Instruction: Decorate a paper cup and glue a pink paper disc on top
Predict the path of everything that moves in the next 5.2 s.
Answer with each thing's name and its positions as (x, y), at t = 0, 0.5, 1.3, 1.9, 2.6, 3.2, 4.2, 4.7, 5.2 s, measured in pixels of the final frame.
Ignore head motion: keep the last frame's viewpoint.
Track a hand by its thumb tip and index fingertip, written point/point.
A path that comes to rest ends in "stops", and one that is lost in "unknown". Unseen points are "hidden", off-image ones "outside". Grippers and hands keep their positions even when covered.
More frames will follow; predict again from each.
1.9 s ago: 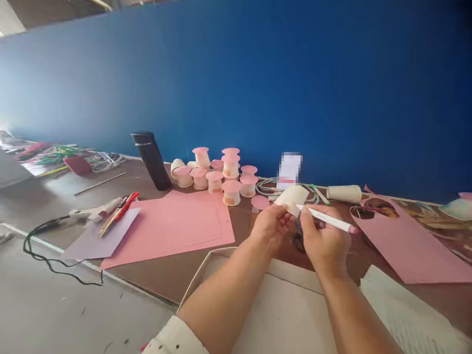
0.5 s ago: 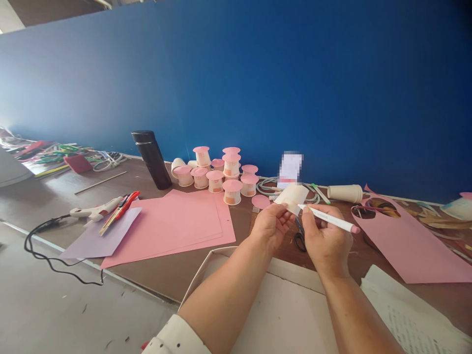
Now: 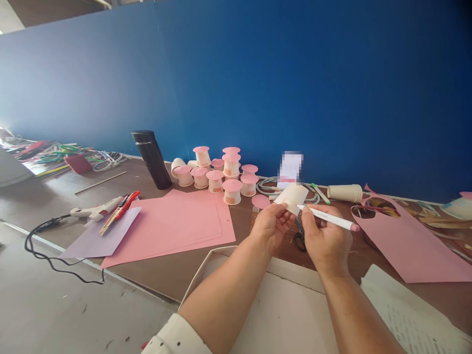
white paper cup: (292, 199) (292, 197) (291, 196) (287, 193) (301, 196) (298, 198) (299, 197) (288, 192) (288, 195)
white marker with pink end: (329, 217) (328, 218) (326, 218) (334, 219) (343, 227) (338, 226) (338, 225) (339, 218) (333, 221)
left hand: (285, 205)/(285, 202) (285, 205)/(286, 202) (284, 203)/(285, 201) (281, 201)/(280, 197) (298, 209)/(299, 210) (305, 211)/(300, 215) (298, 209)/(297, 211) (288, 205)/(287, 204) (288, 205)/(286, 205)
right hand: (305, 208)/(307, 210) (305, 209)/(307, 211) (302, 209)/(303, 213) (310, 205)/(311, 205) (309, 203)/(318, 207) (306, 203)/(313, 208) (306, 204)/(312, 209) (324, 200)/(320, 197) (313, 204)/(312, 197)

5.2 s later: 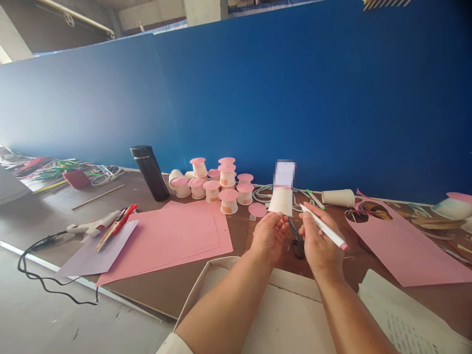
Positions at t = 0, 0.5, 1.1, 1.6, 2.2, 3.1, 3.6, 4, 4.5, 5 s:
left hand: (282, 213)/(280, 213) (280, 213)/(281, 211) (281, 214)/(281, 213) (283, 213)/(284, 213) (286, 213)/(285, 214) (297, 213)/(295, 216) (296, 212)/(293, 218) (291, 212)/(289, 218) (290, 213)/(289, 217) (286, 214)/(289, 216)
right hand: (305, 211)/(304, 204) (304, 211)/(304, 208) (301, 210)/(306, 213) (301, 211)/(304, 213) (303, 212)/(305, 213) (295, 216)/(297, 215) (298, 216)/(301, 218) (305, 214)/(308, 214) (301, 216)/(302, 217) (305, 214)/(306, 214)

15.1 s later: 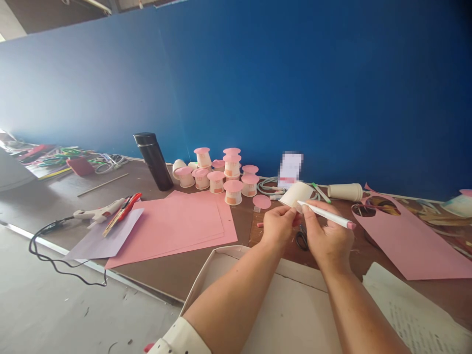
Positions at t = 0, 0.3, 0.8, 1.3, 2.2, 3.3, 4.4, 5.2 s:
white marker with pink end: (327, 214) (327, 213) (330, 213) (334, 213) (343, 215) (333, 213) (332, 212) (329, 212)
right hand: (306, 205)/(305, 203) (307, 206)/(306, 205) (308, 206)/(308, 205) (311, 205)/(311, 205) (316, 205)/(316, 205) (310, 206)/(311, 205) stops

